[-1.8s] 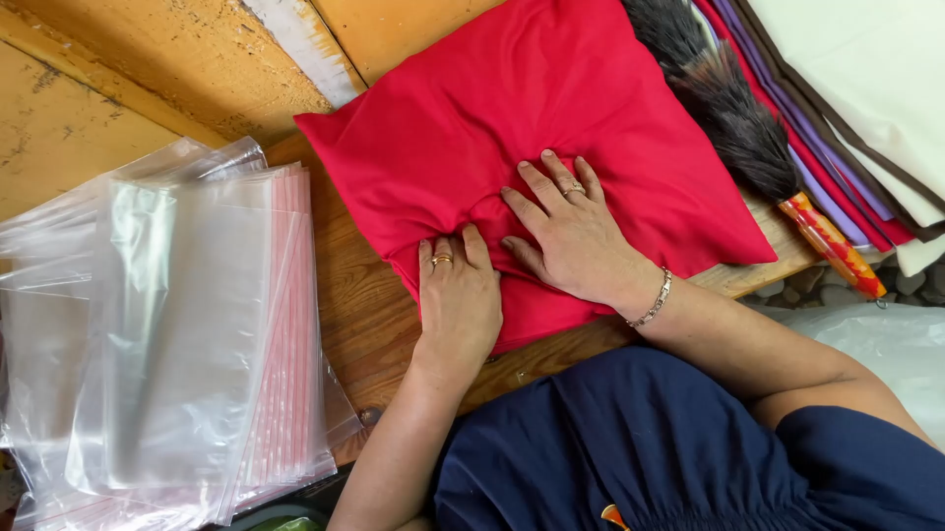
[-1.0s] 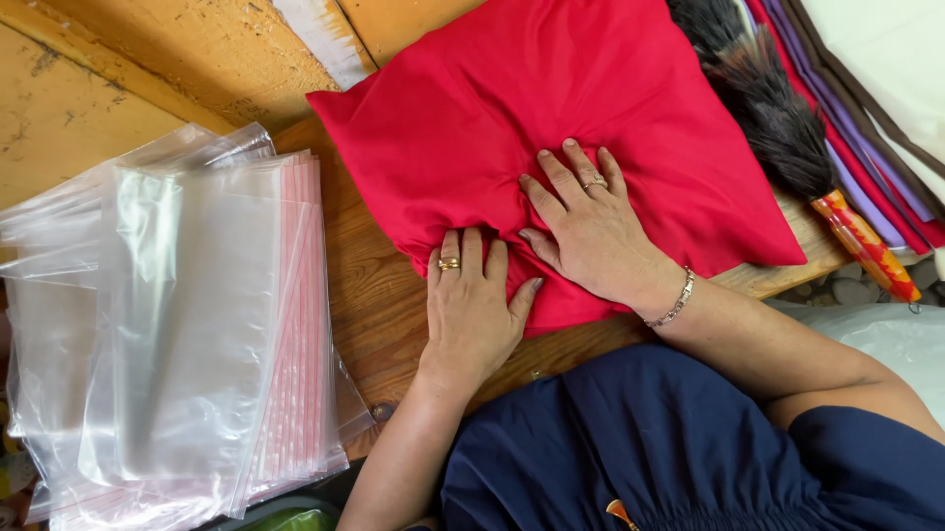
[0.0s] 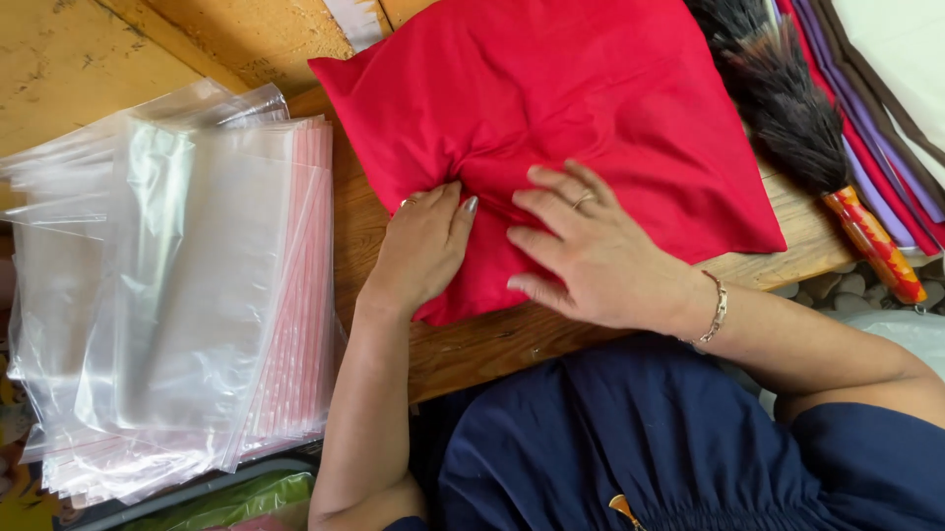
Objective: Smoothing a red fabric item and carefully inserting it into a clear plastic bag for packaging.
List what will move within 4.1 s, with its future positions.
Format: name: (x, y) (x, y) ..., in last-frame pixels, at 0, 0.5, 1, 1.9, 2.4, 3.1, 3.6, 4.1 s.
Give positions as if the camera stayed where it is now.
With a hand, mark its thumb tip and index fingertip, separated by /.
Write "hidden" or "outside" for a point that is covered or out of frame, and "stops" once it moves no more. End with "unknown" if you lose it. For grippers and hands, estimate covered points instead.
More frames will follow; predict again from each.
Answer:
red fabric cushion: (549, 133) (541, 134) (529, 127) (516, 134) (521, 137) (519, 140) (510, 138) (507, 142)
left hand: (474, 202)/(465, 191) (457, 173)/(462, 219) (444, 161)/(464, 186) (386, 152)/(437, 168) (435, 178)/(438, 220) (491, 233)/(462, 194) (476, 240)/(427, 205) (480, 252)/(438, 247)
right hand: (509, 286)/(513, 234) (482, 293)/(478, 214) (482, 293)/(507, 267) (465, 264)/(457, 223) (460, 309)/(470, 277) (496, 188)/(489, 107) (486, 185)/(493, 96) (489, 183)/(492, 99)

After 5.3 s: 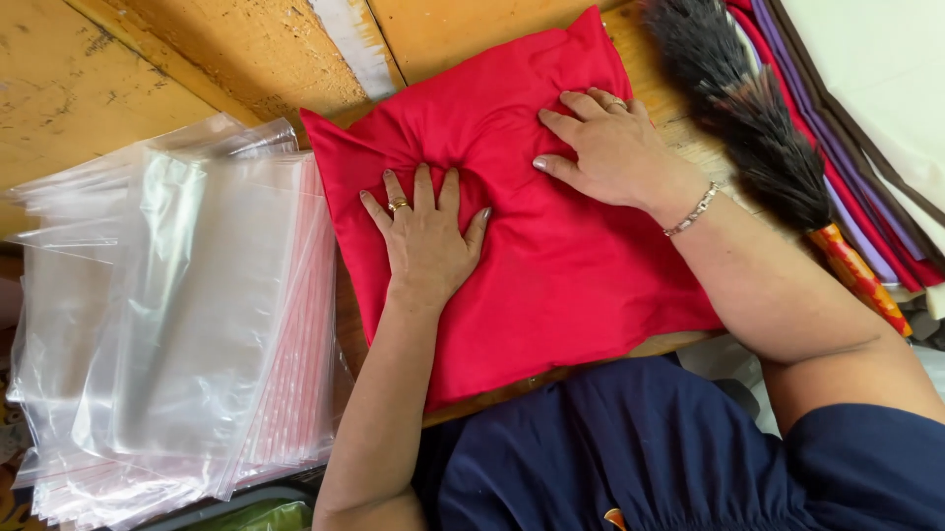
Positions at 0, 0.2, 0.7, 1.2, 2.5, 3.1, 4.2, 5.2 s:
red fabric cushion: (517, 218) (518, 218) (525, 224) (520, 227) (526, 220) (523, 207) (523, 212) (607, 204)
feather duster with orange handle: (774, 159) (774, 159) (774, 159) (774, 159) (750, 141) (569, 254) (688, 119) hidden
left hand: (486, 210)/(451, 169) (491, 213)/(456, 168) (511, 224)/(477, 169) (457, 197)/(412, 149) (488, 243)/(442, 192) (569, 272)/(535, 205) (565, 279)/(510, 206) (527, 264)/(479, 204)
right hand: (536, 160)/(539, 114) (537, 143)/(547, 85) (507, 167)/(504, 116) (469, 263)/(451, 189) (714, 99)/(755, 89) (540, 244)/(506, 224) (719, 135)/(695, 91) unknown

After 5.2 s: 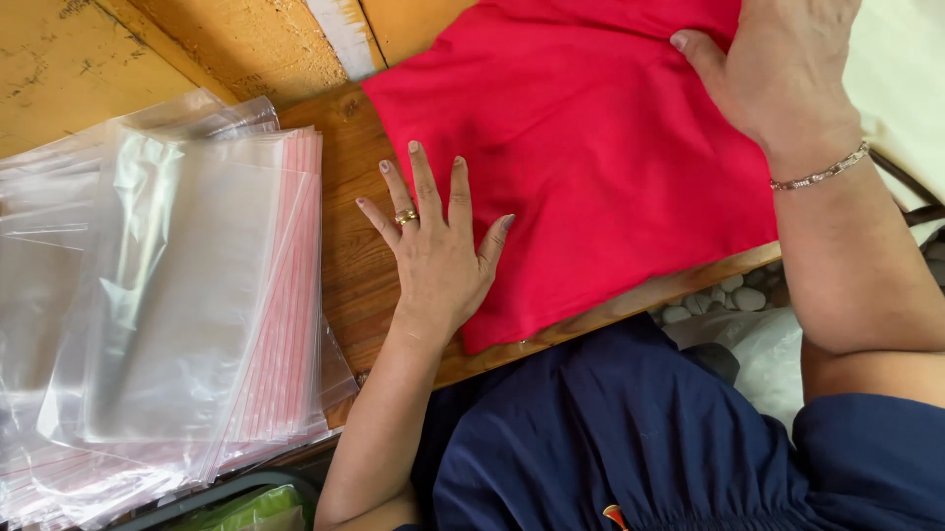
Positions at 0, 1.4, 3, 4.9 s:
red fabric cushion: (583, 155) (542, 189) (526, 172) (512, 205)
clear plastic zip bag: (185, 292) (185, 292) (185, 292) (207, 279)
left hand: (509, 219)/(461, 161) (504, 200)/(463, 147) (495, 207)/(463, 158) (253, 295)/(145, 299)

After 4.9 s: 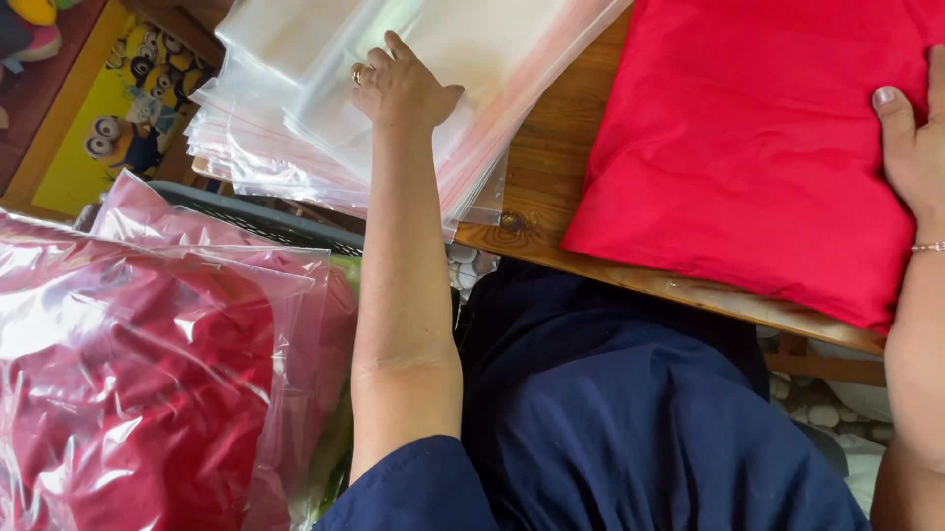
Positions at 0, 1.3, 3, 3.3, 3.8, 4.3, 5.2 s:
clear plastic zip bag: (436, 52) (457, 76) (641, 65) (616, 66) (552, 32) (556, 69) (538, 70)
left hand: (461, 89)/(385, 34) (563, 154)/(544, 107) (491, 45)/outside (639, 203)/(606, 173) outside (699, 119)/(659, 104) (717, 62)/(699, 81)
right hand: (889, 91)/(940, 50) (724, 148)/(734, 94) outside outside/(931, 31) (831, 27)/(840, 37) (772, 40)/(785, 68) (721, 91)/(719, 98)

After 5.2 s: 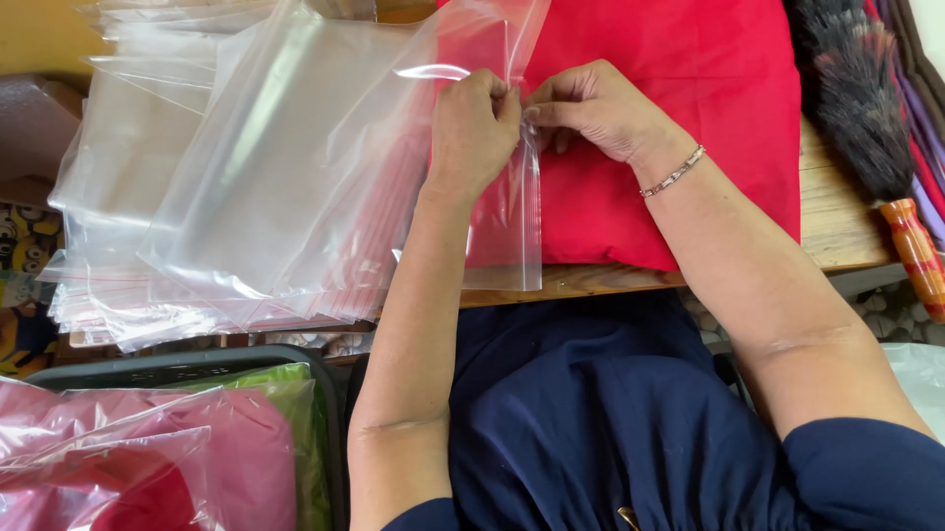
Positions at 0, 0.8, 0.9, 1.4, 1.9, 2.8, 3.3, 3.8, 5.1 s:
red fabric cushion: (613, 106) (613, 106) (613, 106) (613, 106) (613, 106) (613, 106) (613, 106) (613, 106) (599, 123)
clear plastic zip bag: (354, 155) (359, 145) (357, 144) (358, 140) (356, 144) (339, 127) (354, 123) (352, 128) (349, 142)
left hand: (512, 91)/(506, 111) (454, 88)/(444, 119) (478, 56)/(458, 82) (506, 112)/(516, 114) (533, 145)/(528, 94) (453, 44)/(476, 8) outside (423, 66)/(433, 91) (532, 156)/(491, 118)
right hand: (523, 117)/(525, 123) (536, 97)/(537, 112) (519, 130)/(533, 132) (521, 101)/(519, 94) (556, 15)/(570, 44) (516, 177)/(488, 148) (516, 178)/(498, 104) (472, 160)/(488, 164) (601, 50)/outside

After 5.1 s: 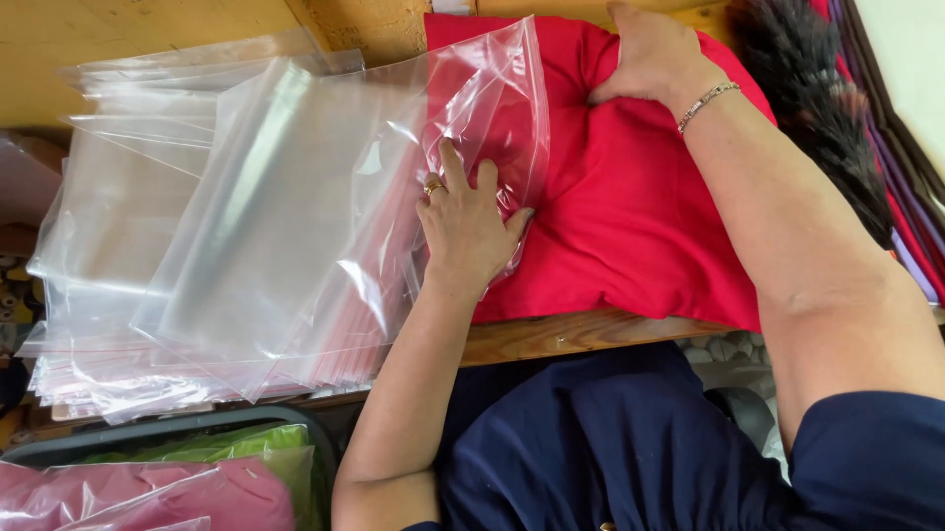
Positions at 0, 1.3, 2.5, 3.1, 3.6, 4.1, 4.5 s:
red fabric cushion: (591, 177) (784, 134) (648, 188) (667, 167) (628, 173) (627, 179) (601, 207)
clear plastic zip bag: (343, 207) (325, 206) (414, 206) (467, 144) (445, 173) (429, 195) (429, 200)
left hand: (526, 212)/(484, 177) (430, 183)/(417, 165) (582, 244)/(630, 162) (563, 212)/(553, 217) (611, 264)/(594, 257) (573, 200)/(538, 136) (614, 217)/(594, 136)
right hand: (589, 106)/(613, 25) (755, 112)/(724, 55) (620, 175)/(617, 142) (604, 125)/(651, 79) (547, 181)/(597, 76) (694, 106)/(715, 25) (629, 97)/(703, 120)

